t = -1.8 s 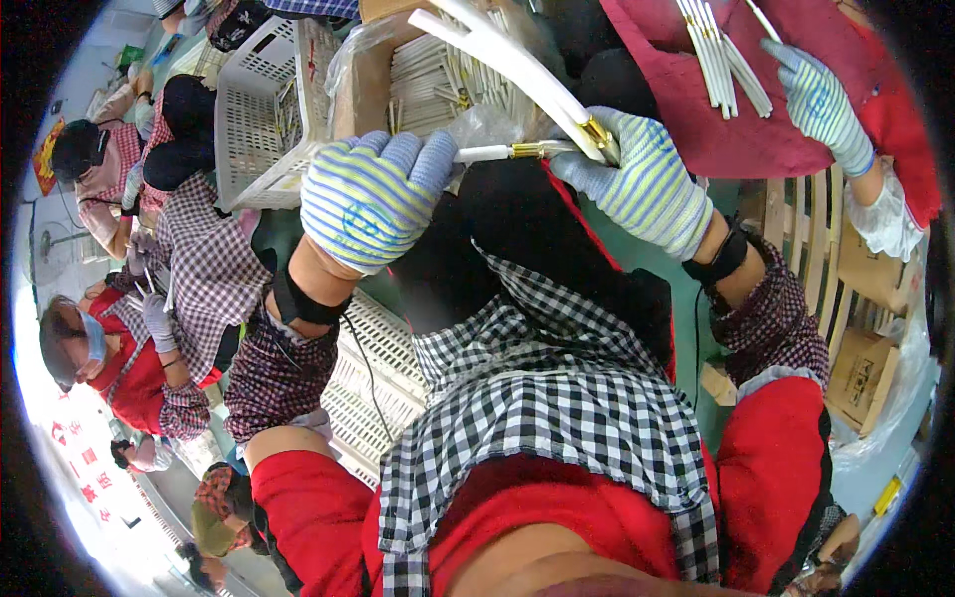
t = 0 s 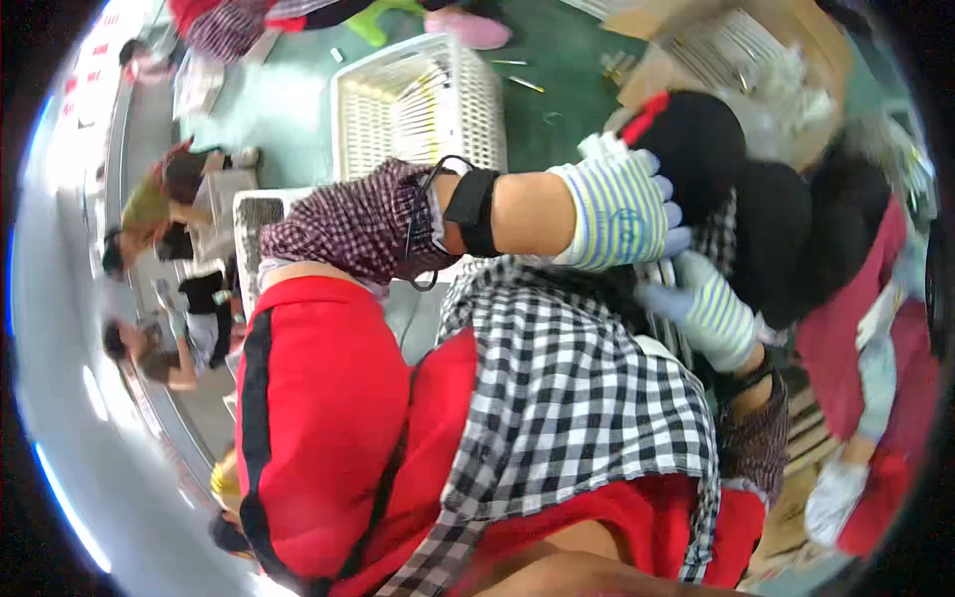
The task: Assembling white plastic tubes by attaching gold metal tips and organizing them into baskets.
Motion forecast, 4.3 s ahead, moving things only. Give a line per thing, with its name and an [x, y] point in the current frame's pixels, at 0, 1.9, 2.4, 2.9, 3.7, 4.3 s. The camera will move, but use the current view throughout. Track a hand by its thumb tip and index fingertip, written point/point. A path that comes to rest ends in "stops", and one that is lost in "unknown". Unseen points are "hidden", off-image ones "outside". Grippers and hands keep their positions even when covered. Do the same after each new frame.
bunch of gold-tipped white tubes: [651, 269] [426, 126] [413, 83] hidden hidden hidden
left hand: [643, 246]/[666, 240] [368, 193]/[365, 180] [423, 72]/[416, 65] [613, 64]/[624, 51] [660, 59]/[654, 57] [651, 27]/[648, 25]
right hand: [643, 306]/[640, 254] [771, 180]/[773, 149] [755, 144]/[766, 144] [830, 212]/[834, 204] [824, 235]/[827, 219] [756, 144]/[763, 124]

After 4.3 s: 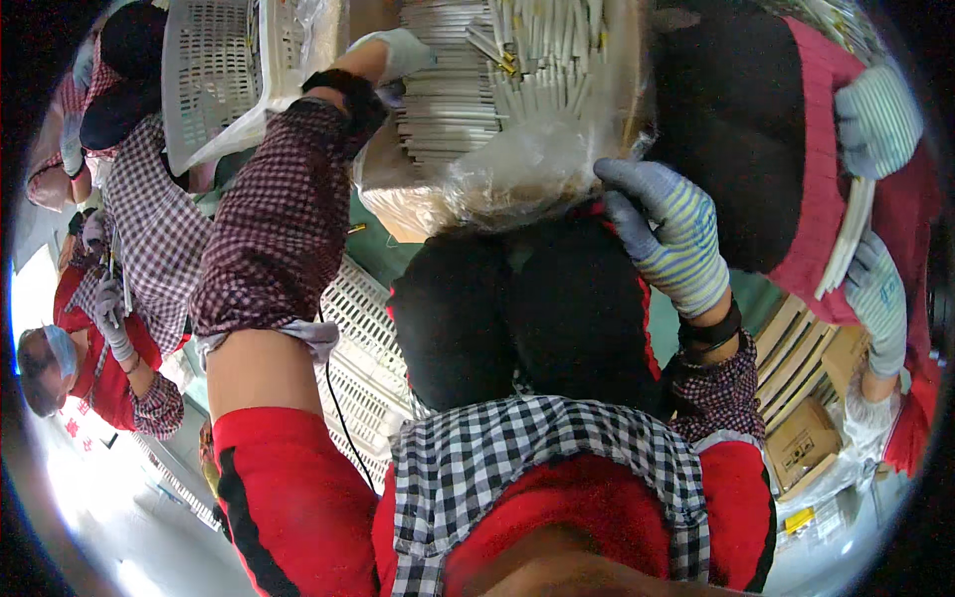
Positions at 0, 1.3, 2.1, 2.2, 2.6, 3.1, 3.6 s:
gold and silver metal tip: hidden [584, 96] [602, 114] [599, 115] [640, 136] [584, 164] [562, 196]
gold and silver metal tip: hidden [606, 114] [589, 127] [586, 128] [619, 139] [594, 205] [564, 218]
white plastic tube: hidden hidden hidden hidden [524, 35] [485, 152] [483, 182]
left hand: [397, 67]/[392, 63] [463, 37]/[476, 23] [456, 48]/[473, 30] [454, 50]/[475, 33] [479, 49]/[494, 31] [444, 164]/[465, 138] [436, 195]/[455, 163]
right hand: [606, 205]/[597, 173] [577, 143]/[582, 103] [581, 153]/[599, 117] [578, 155]/[598, 124] [615, 175]/[629, 137] [619, 207]/[612, 159] [586, 230]/[573, 186]

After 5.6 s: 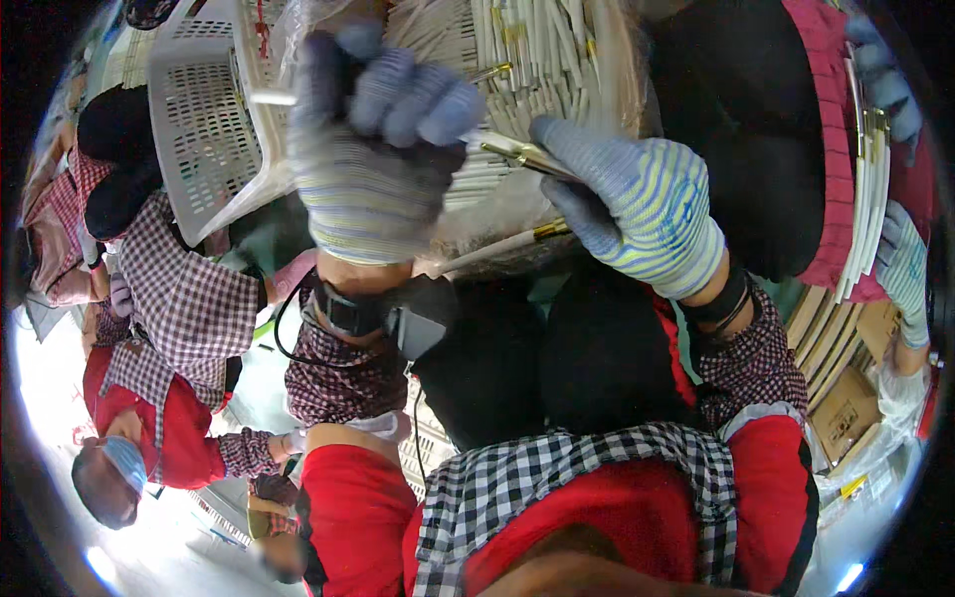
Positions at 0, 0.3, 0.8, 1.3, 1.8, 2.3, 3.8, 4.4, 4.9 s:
gold and silver metal tip: [555, 228] [568, 241] [556, 275] [550, 261] [593, 257] hidden hidden hidden hidden
gold and silver metal tip: [530, 157] [550, 165] [534, 180] [521, 177] [621, 155] hidden hidden hidden hidden
white plastic tube: [485, 252] [494, 262] [501, 305] [482, 294] [490, 308] hidden hidden hidden hidden
white plastic tube: [351, 110] [346, 110] [350, 119] [380, 137] [560, 69] hidden hidden hidden hidden
bunch of gold-tipped white tubes: hidden hidden hidden hidden hidden [528, 92] [904, 298] [619, 420] [554, 324]
white plastic tube: hidden hidden hidden hidden hidden hidden [576, 256] [566, 362] hidden
gold and silver metal tip: hidden hidden hidden hidden hidden hidden [739, 270] [687, 378] hidden
left hand: [304, 38]/[338, 45] [311, 20]/[355, 35] [301, 37]/[342, 110] [174, 79]/[192, 130] [326, 52]/[349, 40] [593, 156]/[603, 109] [524, 310]/[512, 279] [534, 398]/[531, 368] [538, 367]/[548, 336]
right hand: [561, 187]/[545, 135] [578, 202]/[564, 144] [542, 224]/[526, 164] [539, 216]/[531, 166] [589, 217]/[585, 197] [582, 209]/[585, 171] [794, 299]/[797, 243] [713, 386]/[725, 372] [667, 349]/[658, 316]

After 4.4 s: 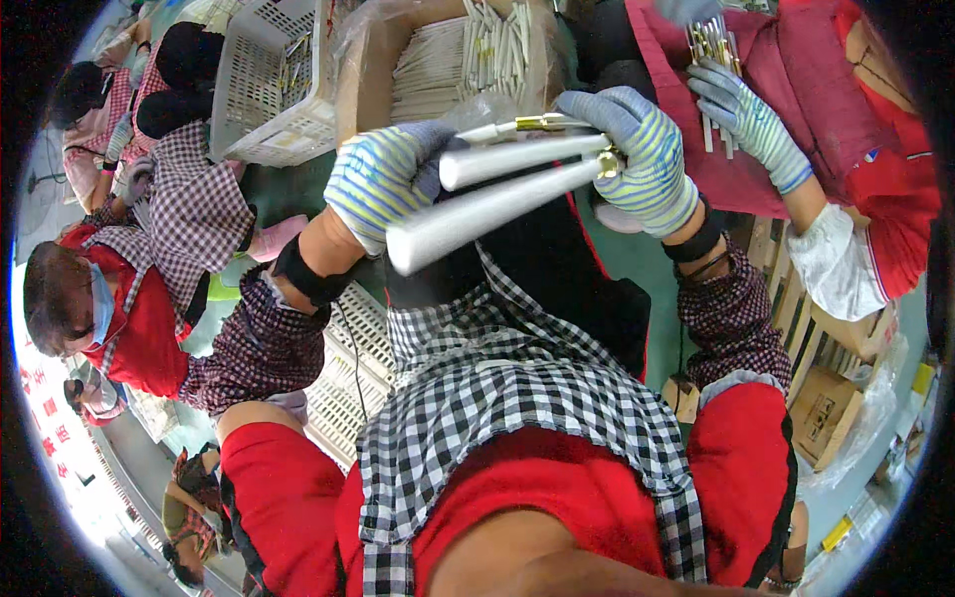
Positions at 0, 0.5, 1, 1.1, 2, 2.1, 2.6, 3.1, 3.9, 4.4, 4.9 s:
bunch of gold-tipped white tubes: [515, 182] [474, 142] [616, 123] [620, 134] [616, 143] [613, 133] [620, 8] [693, 21] [599, 41] [481, 81] [471, 113]
white plastic tube: hidden hidden hidden hidden hidden hidden outside outside [380, 157] [394, 168] [430, 183]
gold and silver metal tip: hidden hidden hidden hidden [507, 121] [500, 116] outside [548, 27] [474, 125] [460, 148] [494, 184]
left hand: [453, 158]/[454, 150] [459, 155]/[468, 139] [430, 76]/[424, 65] [451, 91]/[441, 83] [483, 101]/[473, 100] [474, 97]/[460, 98] [541, 4]/[546, 6] outside [343, 178]/[346, 162] [370, 191]/[363, 175] [387, 196]/[392, 166]
right hand: [581, 148]/[568, 105] [557, 170]/[546, 147] [577, 194]/[578, 178] [572, 207]/[573, 189] [558, 204]/[559, 192] [557, 200]/[559, 189] [563, 55]/[561, 43] [603, 33]/[601, 25] [538, 127]/[530, 104] [481, 161]/[483, 133] [503, 201]/[500, 180]

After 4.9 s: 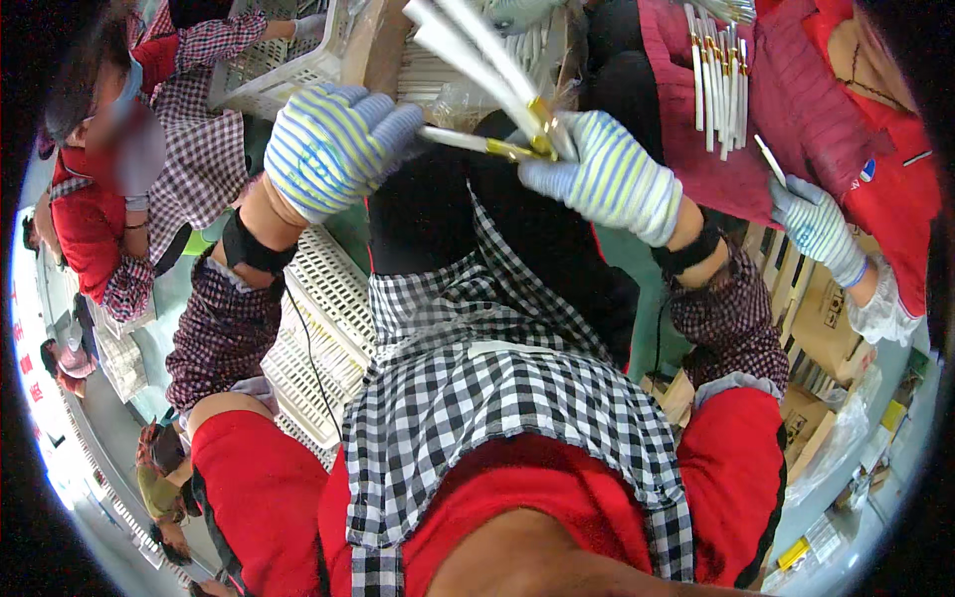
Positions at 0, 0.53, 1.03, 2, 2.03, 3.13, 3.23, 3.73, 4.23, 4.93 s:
bunch of gold-tipped white tubes: [500, 75] [675, 99] [408, 62] [630, 48] [634, 47] [691, 53] [735, 63] [761, 73] [730, 92] [550, 137]
white plastic tube: hidden hidden hidden hidden hidden [501, 21] [503, 28] [471, 58] [479, 72] [481, 113]
gold and silver metal tip: hidden hidden hidden hidden hidden [572, 80] [607, 67] [579, 68] [583, 86] [558, 128]
left hand: [400, 145]/[411, 112] [397, 45]/[400, 21] [408, 141]/[457, 64] [498, 93]/[499, 87] [499, 93]/[499, 86] [500, 39]/[503, 36] [490, 39]/[496, 23] [446, 68]/[460, 51] [447, 83]/[454, 67] [448, 127]/[464, 107]
right hand: [522, 168]/[521, 149] [572, 156]/[582, 119] [389, 144]/[399, 120] [538, 113]/[551, 106] [541, 106]/[554, 100] [608, 90]/[616, 84] [641, 88]/[648, 81] [638, 97]/[640, 75] [632, 118]/[637, 90] [605, 162]/[599, 115]

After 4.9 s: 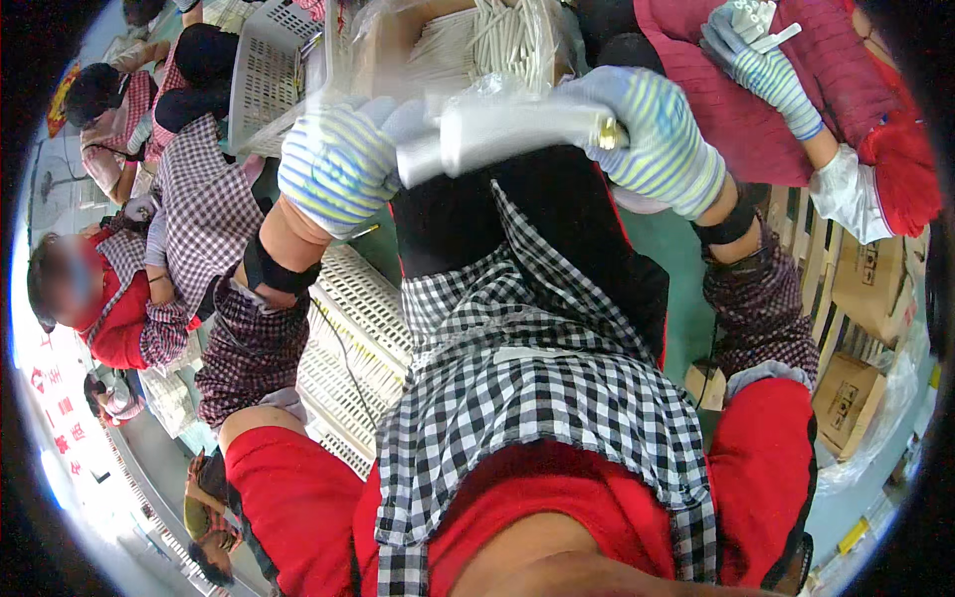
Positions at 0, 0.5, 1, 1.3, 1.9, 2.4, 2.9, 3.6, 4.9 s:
bunch of gold-tipped white tubes: [515, 127] [519, 88] [458, 163] [442, 211] [439, 294] [395, 294] [333, 324] hidden hidden
white plastic tube: [441, 119] [450, 145] hidden hidden hidden hidden hidden hidden hidden
gold and silver metal tip: [518, 115] [511, 146] hidden hidden hidden hidden hidden hidden hidden
white perforated plastic basket: [276, 75] [276, 75] [276, 75] [276, 75] [276, 75] [276, 75] [276, 75] [276, 75] [257, 106]
left hand: [412, 140]/[423, 117] [427, 159]/[426, 136] [402, 192]/[420, 168] [294, 107]/[321, 67] [409, 290]/[434, 239] [399, 301]/[394, 272] [332, 333]/[322, 321] [294, 189]/[302, 186] [327, 182]/[356, 166]
right hand: [579, 140]/[560, 92] [550, 162]/[542, 131] [525, 227]/[519, 197] [460, 288]/[451, 271] [449, 331]/[427, 304] [382, 280]/[373, 236] [406, 225]/[397, 197] [401, 110]/[400, 97] [289, 117]/[297, 101]

